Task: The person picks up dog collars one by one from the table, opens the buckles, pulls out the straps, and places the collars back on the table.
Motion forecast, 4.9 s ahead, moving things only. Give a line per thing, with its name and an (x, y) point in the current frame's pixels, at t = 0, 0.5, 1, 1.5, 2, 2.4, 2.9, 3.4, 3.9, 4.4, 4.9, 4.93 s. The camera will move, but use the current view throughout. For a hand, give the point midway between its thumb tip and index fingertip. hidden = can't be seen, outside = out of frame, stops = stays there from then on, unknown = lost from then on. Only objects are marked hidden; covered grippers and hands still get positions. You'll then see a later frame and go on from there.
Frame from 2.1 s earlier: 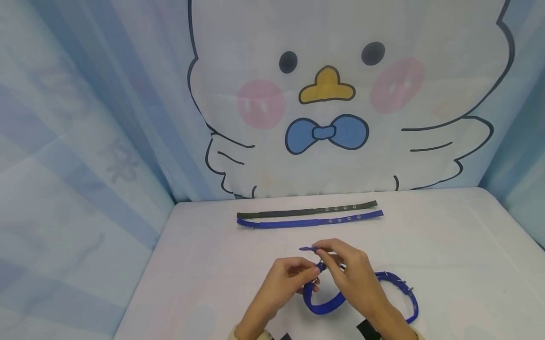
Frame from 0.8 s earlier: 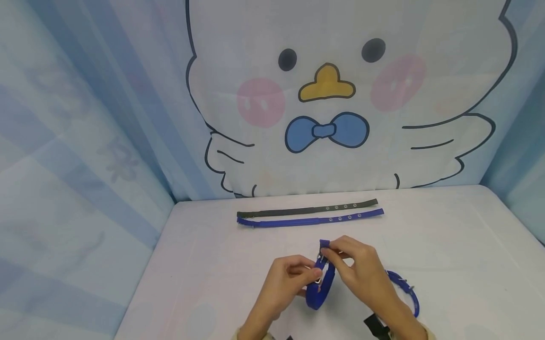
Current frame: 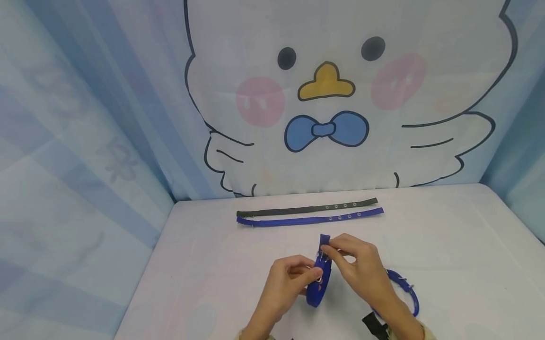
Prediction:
blue dog collar: (319, 275) (321, 276) (322, 277) (324, 279) (325, 277) (329, 277) (330, 278) (328, 278) (329, 276) (328, 273) (326, 269) (326, 269)
left hand: (322, 265) (323, 267) (321, 261) (325, 262) (322, 262) (323, 264) (314, 259) (310, 257) (308, 257) (301, 252) (293, 246) (293, 246)
right hand: (324, 247) (327, 245) (326, 246) (326, 247) (326, 248) (326, 249) (327, 251) (332, 255) (337, 256) (345, 257) (351, 258) (352, 258)

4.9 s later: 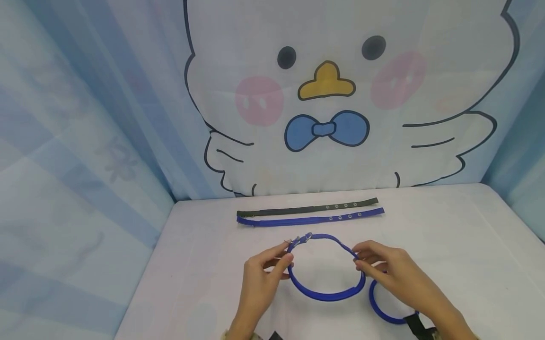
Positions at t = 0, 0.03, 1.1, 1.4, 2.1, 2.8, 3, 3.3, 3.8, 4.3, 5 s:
blue dog collar: (326, 269) (326, 269) (333, 309) (335, 313) (342, 309) (342, 306) (343, 307) (344, 308) (345, 307) (346, 307) (347, 302)
left hand: (293, 246) (293, 246) (286, 242) (287, 243) (288, 245) (286, 246) (287, 245) (285, 242) (276, 238) (272, 237) (254, 235)
right hand: (352, 259) (352, 259) (368, 239) (350, 238) (298, 269) (297, 280) (296, 279) (295, 278) (296, 276) (297, 276) (306, 274)

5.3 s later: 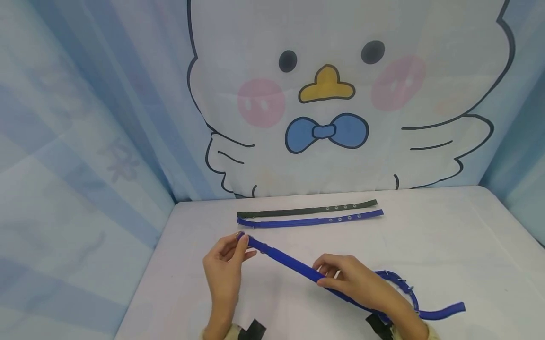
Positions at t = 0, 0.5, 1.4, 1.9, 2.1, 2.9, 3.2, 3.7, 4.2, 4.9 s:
blue dog collar: (343, 296) (335, 282) (311, 259) (304, 252) (305, 250) (308, 244) (309, 241) (310, 237) (311, 236) (313, 233)
left hand: (249, 233) (236, 232) (224, 231) (217, 233) (219, 234) (225, 236) (229, 234) (236, 231) (239, 232) (241, 234)
right hand: (313, 276) (325, 276) (358, 274) (379, 264) (382, 262) (390, 244) (388, 237) (382, 228) stops

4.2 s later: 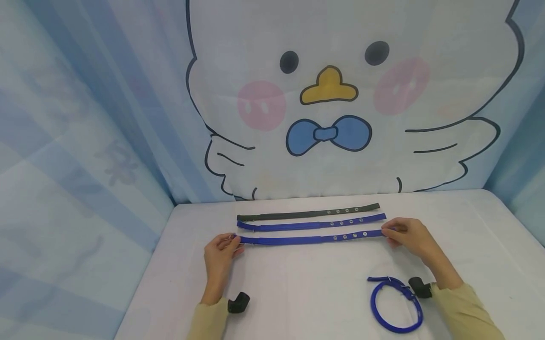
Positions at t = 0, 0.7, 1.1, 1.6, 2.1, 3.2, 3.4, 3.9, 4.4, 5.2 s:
left hand: (239, 235) (241, 237) (237, 234) (235, 231) (255, 235) (320, 260) (331, 264) (355, 279) (374, 292) (376, 295)
right hand: (383, 230) (382, 231) (385, 228) (389, 219) (395, 232) (397, 263) (396, 267) (394, 277) stops

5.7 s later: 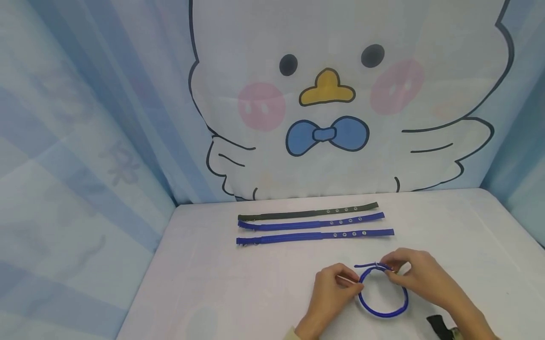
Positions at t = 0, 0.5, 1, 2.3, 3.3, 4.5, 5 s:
blue dog collar: (383, 290) (371, 287) (360, 288) (332, 287) stops
left hand: (361, 280) (351, 266) (348, 267) (324, 264) (321, 263) stops
right hand: (382, 269) (366, 266) (356, 267) (328, 264) (326, 259) (323, 256) (322, 258)

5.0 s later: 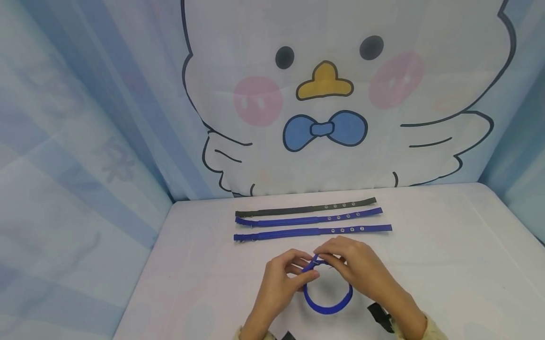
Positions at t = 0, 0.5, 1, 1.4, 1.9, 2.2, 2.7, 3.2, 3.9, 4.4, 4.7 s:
blue dog collar: (328, 285) (328, 285) (327, 284) (328, 285) (330, 284) (327, 282) (322, 280) (322, 278) (320, 271) stops
left hand: (317, 263) (318, 262) (316, 261) (316, 262) (319, 266) (317, 265) (314, 260) (315, 261) (315, 252) (320, 256) (320, 256)
right hand: (319, 254) (322, 247) (321, 243) (321, 243) (323, 239) (323, 243) stops

